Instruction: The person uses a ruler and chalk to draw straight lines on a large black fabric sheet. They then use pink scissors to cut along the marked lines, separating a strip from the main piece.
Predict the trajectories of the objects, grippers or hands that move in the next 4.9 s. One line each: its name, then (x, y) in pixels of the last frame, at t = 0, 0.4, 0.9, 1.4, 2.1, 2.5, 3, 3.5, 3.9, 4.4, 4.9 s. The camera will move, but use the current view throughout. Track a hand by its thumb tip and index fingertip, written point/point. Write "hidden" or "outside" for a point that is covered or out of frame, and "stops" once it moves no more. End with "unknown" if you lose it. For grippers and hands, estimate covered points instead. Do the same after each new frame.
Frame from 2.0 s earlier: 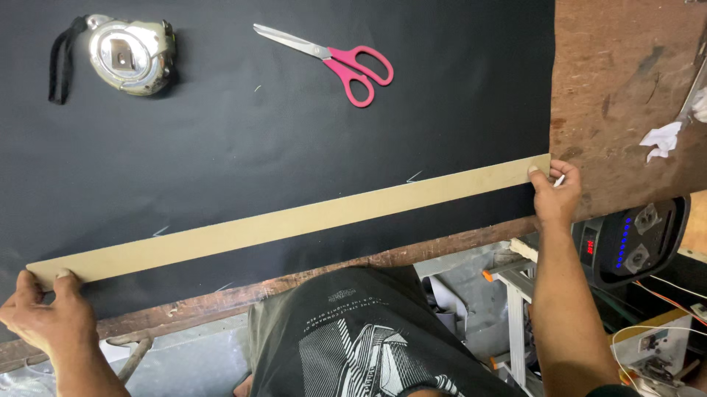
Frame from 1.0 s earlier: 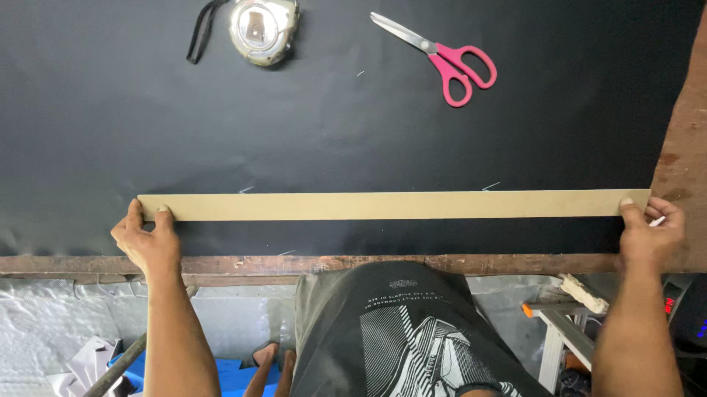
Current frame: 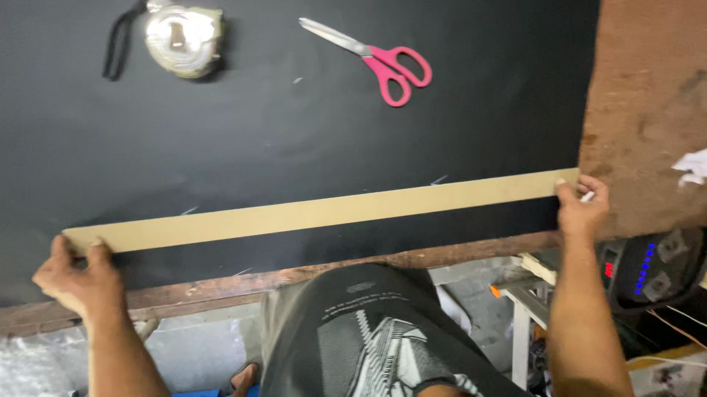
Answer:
long tan ruler: (323, 212) (331, 206) (342, 197) (310, 209) (253, 219) (250, 223) (239, 227) (228, 224) (236, 221) (235, 214) (235, 211)
white chalk stick: (587, 196) (589, 190) (584, 179) (550, 169) hidden hidden (196, 183) (98, 226) (108, 221) (245, 202) (208, 208)
left hand: (102, 245)/(71, 238) (251, 250)/(235, 232) (319, 242)/(304, 209) (308, 239)/(298, 213) (275, 225)/(234, 217) (280, 222)/(214, 230) (278, 223)/(221, 225) (279, 222)/(229, 223) (283, 223)/(237, 220) (271, 215)/(212, 217) (275, 208)/(216, 212)
right hand: (563, 182)/(586, 174) (560, 177)/(579, 172) (553, 166)/(573, 159) (540, 171)/(550, 151) (306, 221)/(307, 214) (313, 222)/(314, 213) (199, 187)/(204, 178) (99, 224)/(101, 219) (108, 220)/(107, 217) (260, 200)/(258, 196) (299, 191)/(298, 186)

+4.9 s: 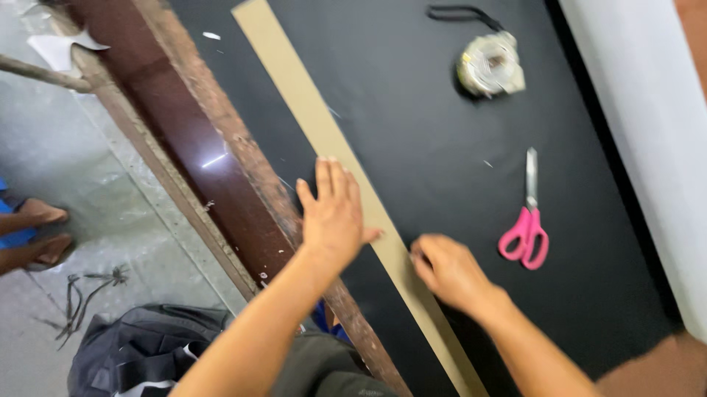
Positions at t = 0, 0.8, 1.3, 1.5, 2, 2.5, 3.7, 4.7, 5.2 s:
long tan ruler: (356, 187) (355, 188) (358, 186) (358, 189) (365, 193) (375, 192) (341, 174) (340, 166) (357, 178)
white chalk stick: (356, 165) (317, 97) (300, 62) (284, 32) (426, 271) hidden (489, 353) outside (422, 245)
left hand: (380, 230)/(345, 166) (384, 246)/(356, 187) (390, 247)/(358, 190) (389, 248)/(362, 194) (379, 220)/(352, 158) (380, 214)/(345, 145) (334, 179)/(314, 157) (335, 158)/(326, 161) (360, 193)/(326, 125)
right hand: (415, 256)/(419, 252) (321, 104)/(331, 107) (306, 70)/(314, 71) (290, 35)/(295, 34) (429, 284)/(438, 285) (459, 330)/(464, 331) (489, 362)/(488, 354) outside (425, 252)/(429, 249)

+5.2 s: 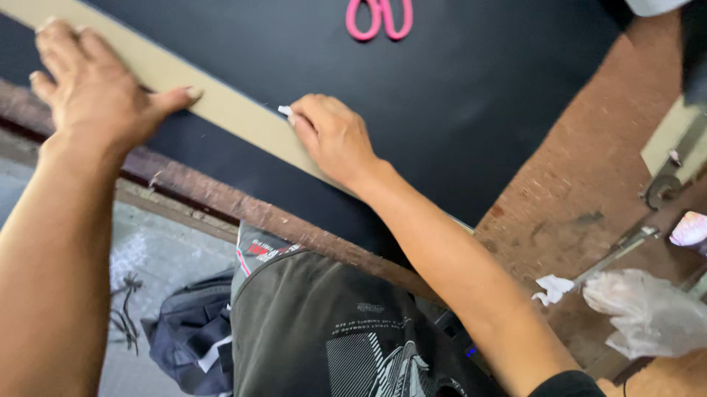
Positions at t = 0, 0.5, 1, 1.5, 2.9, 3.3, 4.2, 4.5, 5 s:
long tan ruler: (171, 77) (179, 75) (168, 82) (300, 147) (303, 121) (303, 121) (303, 121) (357, 136) (275, 110)
white chalk stick: (286, 111) (290, 121) (584, 275) (453, 240) (399, 269) (392, 264) (470, 236) (468, 231) (465, 224)
left hand: (193, 95)/(78, 32) (196, 92)/(81, 26) (177, 90)/(140, 75) (246, 133)/(187, 64) (243, 175)/(242, 151) (304, 202)/(299, 196) (392, 209)/(395, 202) outside outside
right hand: (295, 118)/(298, 111) (302, 133)/(306, 126) (574, 268)/(578, 264) (456, 240)/(459, 234) (401, 259)/(405, 254) (395, 260)/(398, 255) (464, 222)/(466, 222) (465, 207)/(469, 210) (458, 209)/(462, 213)

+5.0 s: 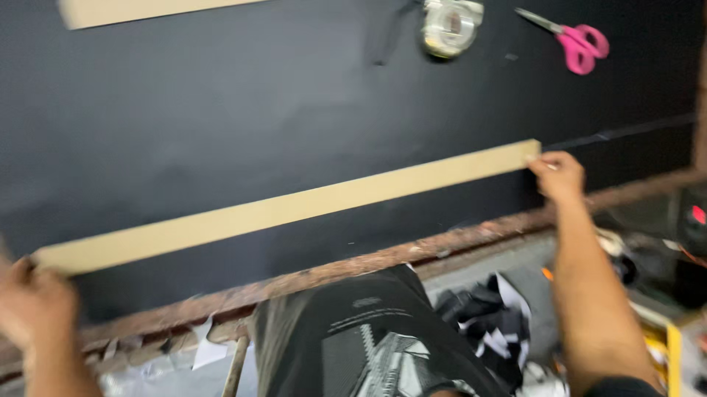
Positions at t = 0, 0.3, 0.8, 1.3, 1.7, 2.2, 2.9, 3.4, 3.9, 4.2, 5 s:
long tan ruler: (298, 207) (257, 226) (268, 235) (260, 239) (263, 239) (262, 238) (276, 232) (268, 236) (298, 226) (342, 204) (284, 221)
white chalk stick: (551, 167) (520, 175) (529, 194) (523, 194) (515, 190) (518, 189) (528, 187) (519, 186) (541, 186) hidden hidden
left hand: (41, 280)/(31, 268) (34, 293)/(30, 282) (9, 317)/(4, 304) (16, 315)/(5, 299) (40, 308)/(31, 290) (38, 320)/(29, 301) (33, 318)/(23, 296) (64, 310)/(48, 295) (60, 306)/(38, 291) (146, 299)/(134, 295) (243, 237)/(184, 249)
right hand: (528, 159)/(539, 159) (495, 166)/(507, 169) (501, 183)/(516, 185) (500, 183)/(515, 186) (491, 180)/(505, 182) (493, 179)/(508, 179) (503, 175)/(517, 176) (493, 174)/(510, 174) (518, 172)/(534, 169) (514, 157)/(526, 160) (539, 174)/(547, 172)

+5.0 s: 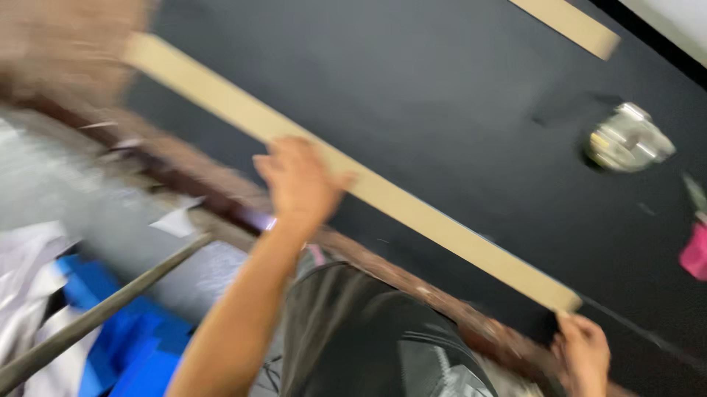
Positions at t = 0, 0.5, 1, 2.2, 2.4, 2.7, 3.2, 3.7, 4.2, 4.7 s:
long tan ruler: (353, 179) (354, 177) (338, 183) (319, 187) (311, 179) (312, 178) (327, 179) (327, 178) (312, 168) (309, 168)
white chalk stick: hidden (504, 249) (407, 195) (212, 122) (166, 88) (159, 80) (364, 190) (385, 193) (180, 80) outside
left hand: (355, 174)/(298, 137) (355, 189)/(297, 145) (364, 196)/(305, 152) (377, 216)/(336, 182) (375, 218)/(337, 180) (378, 221)/(337, 176) (383, 208)/(333, 163) (382, 202)/(329, 158) (382, 209)/(342, 169) (376, 204)/(329, 160)
right hand: (567, 323)/(570, 325) (505, 258)/(502, 254) (422, 201)/(424, 196) (271, 125)/(276, 125) (216, 89)/(222, 85) (207, 81)/(212, 77) (417, 201)/(418, 195) (429, 206)/(430, 201) (236, 85)/(243, 83) outside

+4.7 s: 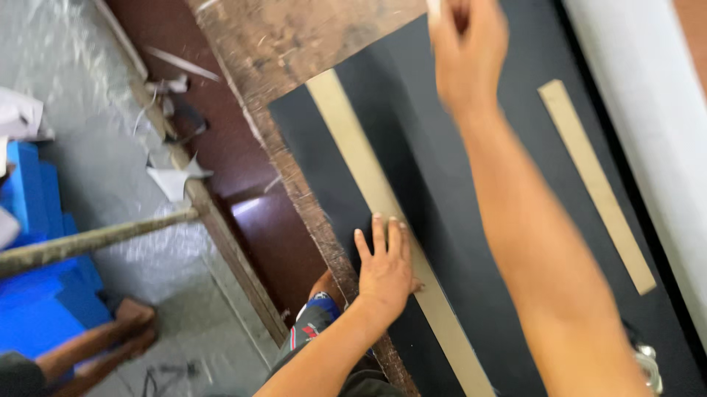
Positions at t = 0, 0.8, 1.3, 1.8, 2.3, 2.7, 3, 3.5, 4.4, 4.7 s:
long tan ruler: (400, 237) (550, 370) (559, 361) (624, 396) stops
white chalk stick: (433, 8) outside outside outside outside hidden hidden hidden hidden hidden
left hand: (419, 287)/(399, 224) (466, 298)/(484, 264) (501, 306)/(515, 267) (483, 291)/(500, 254) (422, 313)/(413, 277) (420, 313)/(418, 282) (311, 290)/(309, 283) (364, 366)/(361, 356) (432, 387)/(418, 350) outside
right hand: (437, 13)/(445, 32) outside outside outside outside outside outside outside outside outside

